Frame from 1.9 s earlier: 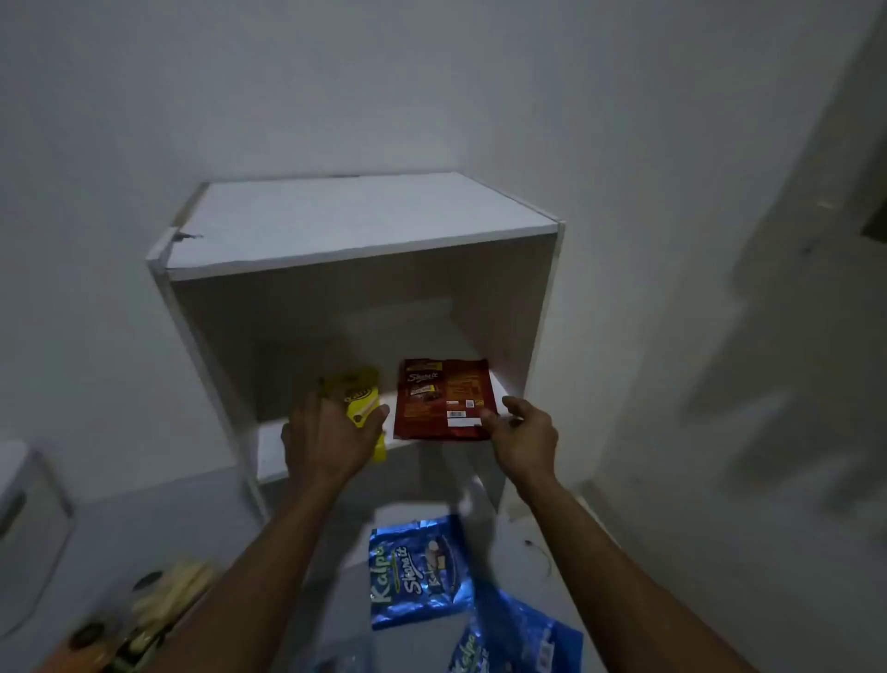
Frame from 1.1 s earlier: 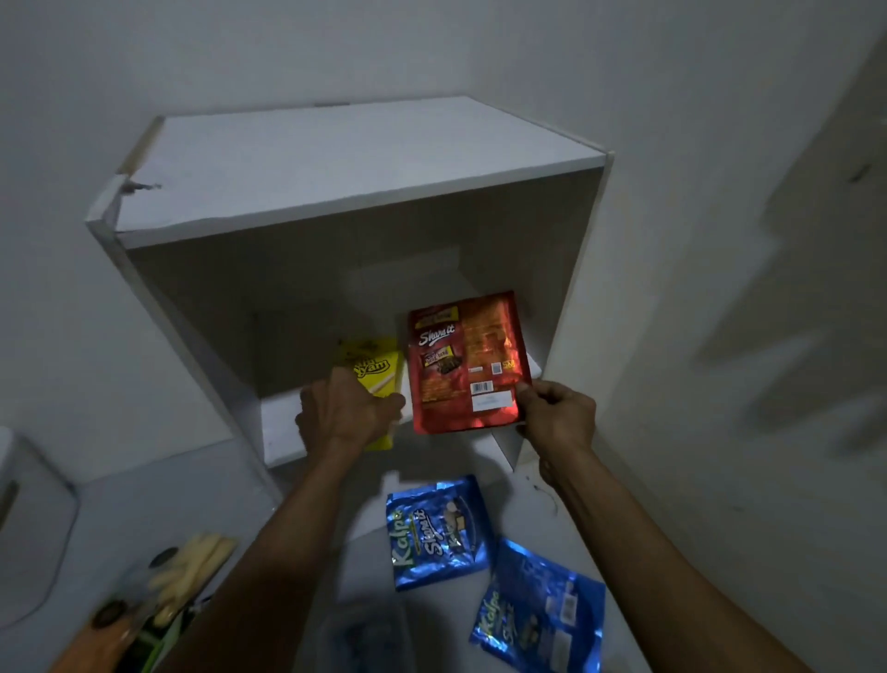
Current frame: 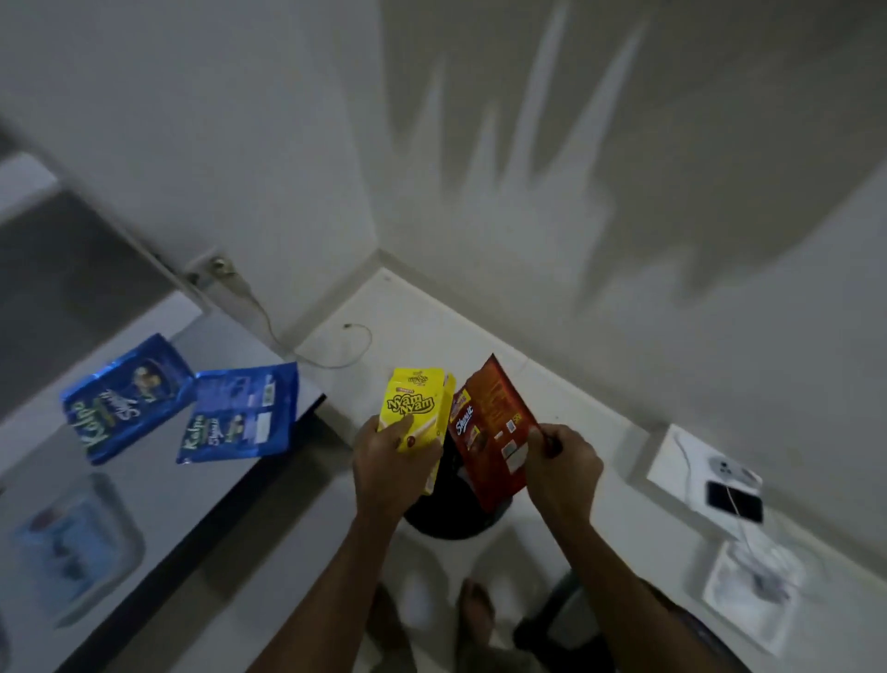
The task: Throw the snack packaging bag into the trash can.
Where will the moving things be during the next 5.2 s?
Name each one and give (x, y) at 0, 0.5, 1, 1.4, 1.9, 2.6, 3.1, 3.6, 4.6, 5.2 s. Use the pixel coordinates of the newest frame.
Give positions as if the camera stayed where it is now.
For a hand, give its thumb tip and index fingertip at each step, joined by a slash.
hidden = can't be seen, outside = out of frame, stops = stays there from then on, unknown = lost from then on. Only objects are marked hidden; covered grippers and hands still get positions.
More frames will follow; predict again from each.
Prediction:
yellow snack box: (417, 408) (426, 446) (443, 470) stops
red snack bag: (491, 432) (483, 467) (419, 465) stops
blue Kalpa snack bag: (127, 397) (127, 397) (127, 397) (127, 397) (127, 397) (130, 393) (152, 399) (147, 390) (426, 410) (435, 429)
blue Kalpa snack bag: (240, 412) (240, 412) (240, 412) (240, 412) (240, 412) (262, 416) (288, 424) (293, 399) (490, 451) (476, 460)
left hand: (438, 447)/(416, 422) (440, 465)/(428, 458) (437, 451)/(414, 434) (393, 456)/(367, 440) (167, 509)/(145, 496) (65, 397)/(44, 390) (81, 403)/(63, 398) (73, 374)/(77, 385) (415, 423)/(415, 421) (432, 437)/(425, 434)
right hand: (538, 430)/(530, 434) (505, 448)/(500, 453) (483, 431)/(489, 427) (454, 427)/(459, 422) (289, 420)/(302, 411) (263, 376)/(299, 351) (275, 381)/(303, 365) (282, 357)/(288, 359) (511, 428)/(514, 431) (491, 433)/(496, 433)

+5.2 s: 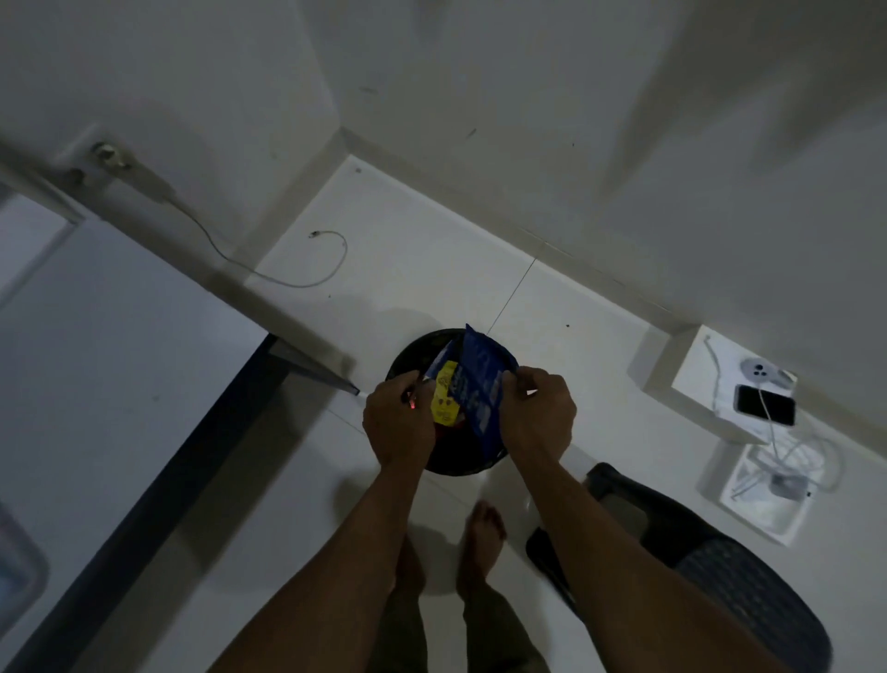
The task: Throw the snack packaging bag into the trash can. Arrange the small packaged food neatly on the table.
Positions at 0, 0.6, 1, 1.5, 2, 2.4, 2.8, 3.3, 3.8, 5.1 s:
blue Kalpa snack bag: (484, 390) (452, 410) (452, 410) hidden hidden hidden hidden hidden hidden hidden
left hand: (432, 381)/(422, 377) (399, 391)/(375, 375) (58, 574)/(34, 544) outside outside outside outside outside unknown
right hand: (512, 372)/(518, 369) (495, 369)/(505, 358) (249, 453)/(269, 425) outside outside outside outside outside unknown

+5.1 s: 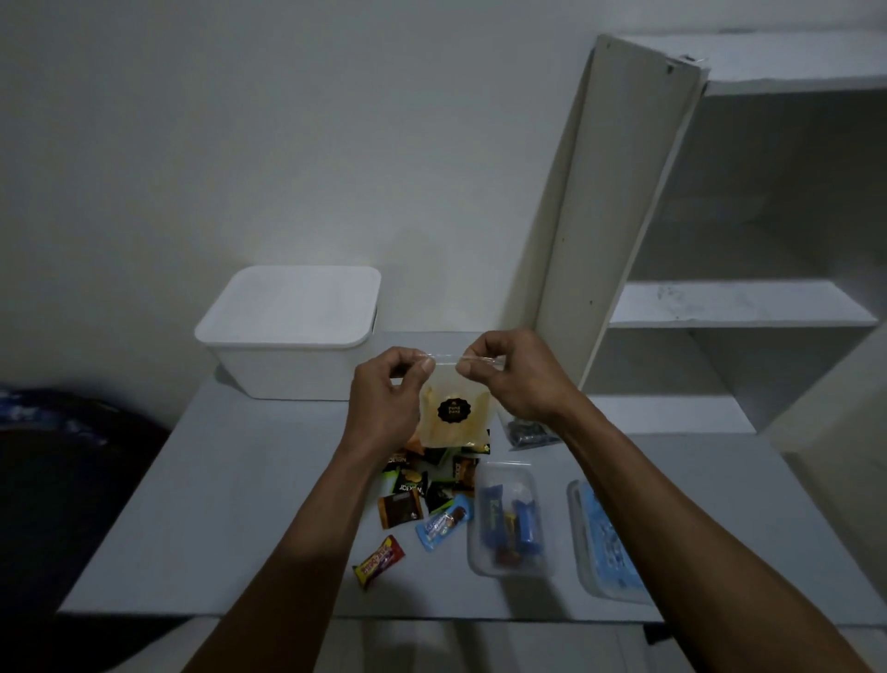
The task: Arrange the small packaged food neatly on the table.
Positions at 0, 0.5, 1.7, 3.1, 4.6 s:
zip bag of long wafer sticks: (453, 408) (457, 413) (439, 418) (427, 432) (433, 368)
left hand: (426, 360)/(432, 362) (437, 363)/(443, 368) (425, 353)/(411, 363) (418, 396)/(430, 401) (405, 328)/(406, 325)
right hand: (457, 362)/(463, 367) (476, 365)/(481, 372) (451, 369)/(457, 382) (439, 399)/(438, 420) (460, 329)/(458, 331)

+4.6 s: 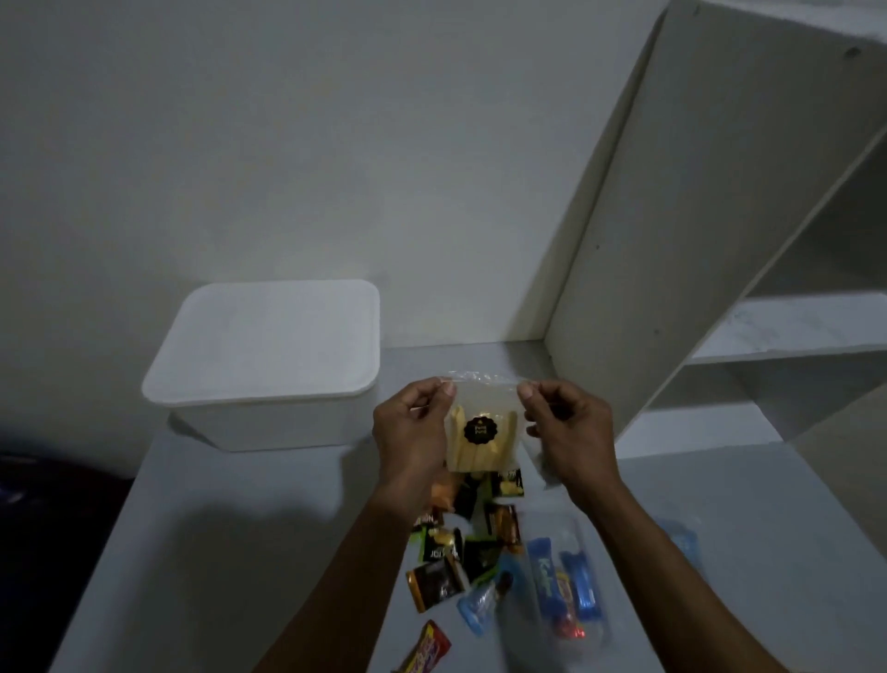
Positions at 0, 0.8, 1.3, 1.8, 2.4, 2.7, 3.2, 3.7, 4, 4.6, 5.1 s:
zip bag of long wafer sticks: (481, 426) (437, 324) stops
zip bag of orange snacks: (443, 491) (443, 491) (443, 491) (443, 491) (437, 490) (417, 492) (427, 482) (498, 448) (544, 424) (523, 409) (501, 416)
left hand: (451, 385)/(450, 379) (416, 316)/(413, 311) (426, 314)/(414, 316) (437, 420)/(411, 414) (440, 473)/(417, 465) (409, 487)/(408, 491) (409, 487)/(407, 492) (469, 389)/(473, 394) (531, 356)/(543, 362) (492, 341)/(507, 346) (486, 351)/(498, 356)
right hand: (526, 386)/(521, 387) (457, 306)/(458, 311) (459, 314)/(470, 318) (461, 412)/(468, 393) (474, 426)/(475, 406) (461, 446)/(462, 431) (455, 438)/(451, 444) (541, 397)/(544, 402) (549, 368)/(555, 365) (527, 338)/(530, 346) (503, 351)/(516, 360)

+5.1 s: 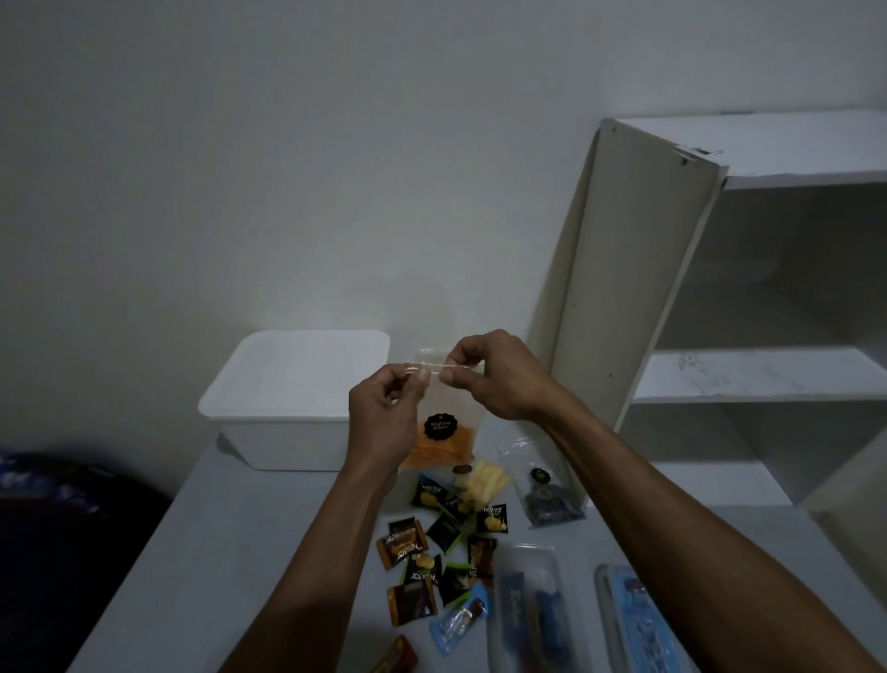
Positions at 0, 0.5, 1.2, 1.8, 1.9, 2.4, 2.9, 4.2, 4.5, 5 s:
zip bag of orange snacks: (442, 425) (428, 425) (428, 411) (433, 414) (432, 413) (431, 411) (432, 413) (414, 443) (394, 453) (453, 449)
left hand: (424, 369)/(430, 371) (412, 365)/(416, 367) (402, 359)/(406, 363) (424, 365)/(426, 364) (422, 364)/(423, 362) (406, 358)/(414, 361) (409, 361)/(417, 378) (390, 385)/(396, 382) (372, 402)/(374, 403) (427, 407)/(427, 405)
right hand: (439, 369)/(448, 377) (440, 371)/(449, 378) (451, 361)/(456, 367) (439, 360)/(447, 370) (438, 359)/(443, 369) (438, 353)/(440, 368) (426, 369)/(431, 390) (427, 399)/(438, 419) (435, 417)/(434, 419) (490, 413)/(487, 421)

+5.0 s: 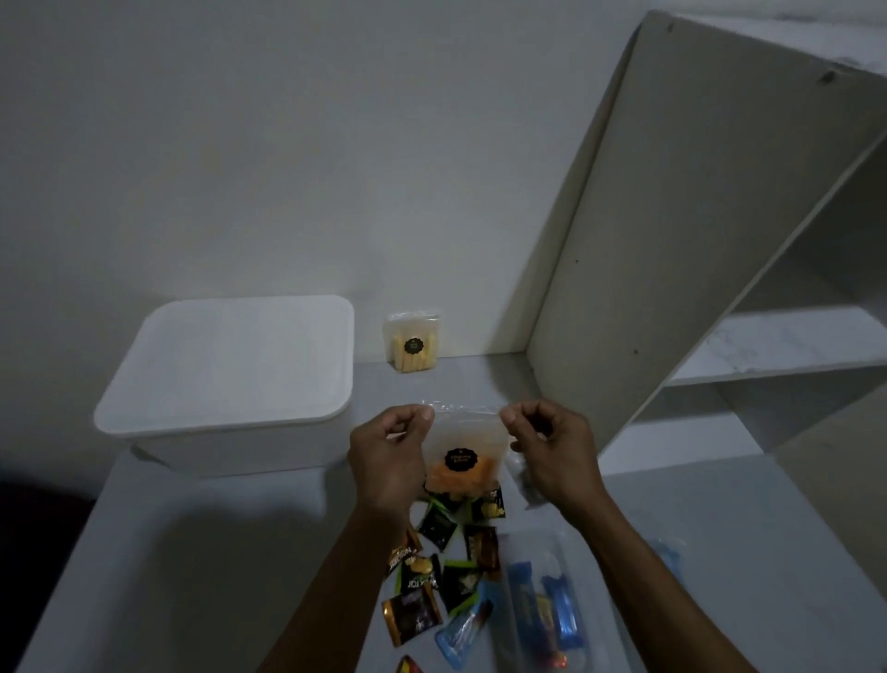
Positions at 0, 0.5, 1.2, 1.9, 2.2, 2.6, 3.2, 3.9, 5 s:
zip bag of orange snacks: (462, 454) (487, 350) (482, 336) (478, 336) (478, 336) (478, 336) (478, 336) hidden hidden
zip bag of short yellow snacks: (467, 461) (467, 461) (467, 461) (467, 461) (454, 464) (452, 451) (459, 472) (432, 512) (462, 467)
left hand: (429, 409)/(429, 407) (465, 324)/(469, 322) (459, 310)/(457, 315) (420, 407)/(398, 413) (418, 440)/(388, 445) (419, 425)/(398, 413) (401, 390)/(400, 390) (384, 395)/(398, 400) (433, 364)/(437, 362)
right hand: (508, 411)/(505, 420) (518, 326)/(516, 331) (507, 317)/(507, 318) (468, 407)/(465, 398) (451, 431)/(454, 412) (460, 413)/(469, 423) (501, 421)/(503, 419) (409, 397)/(417, 398) (464, 368)/(474, 375)

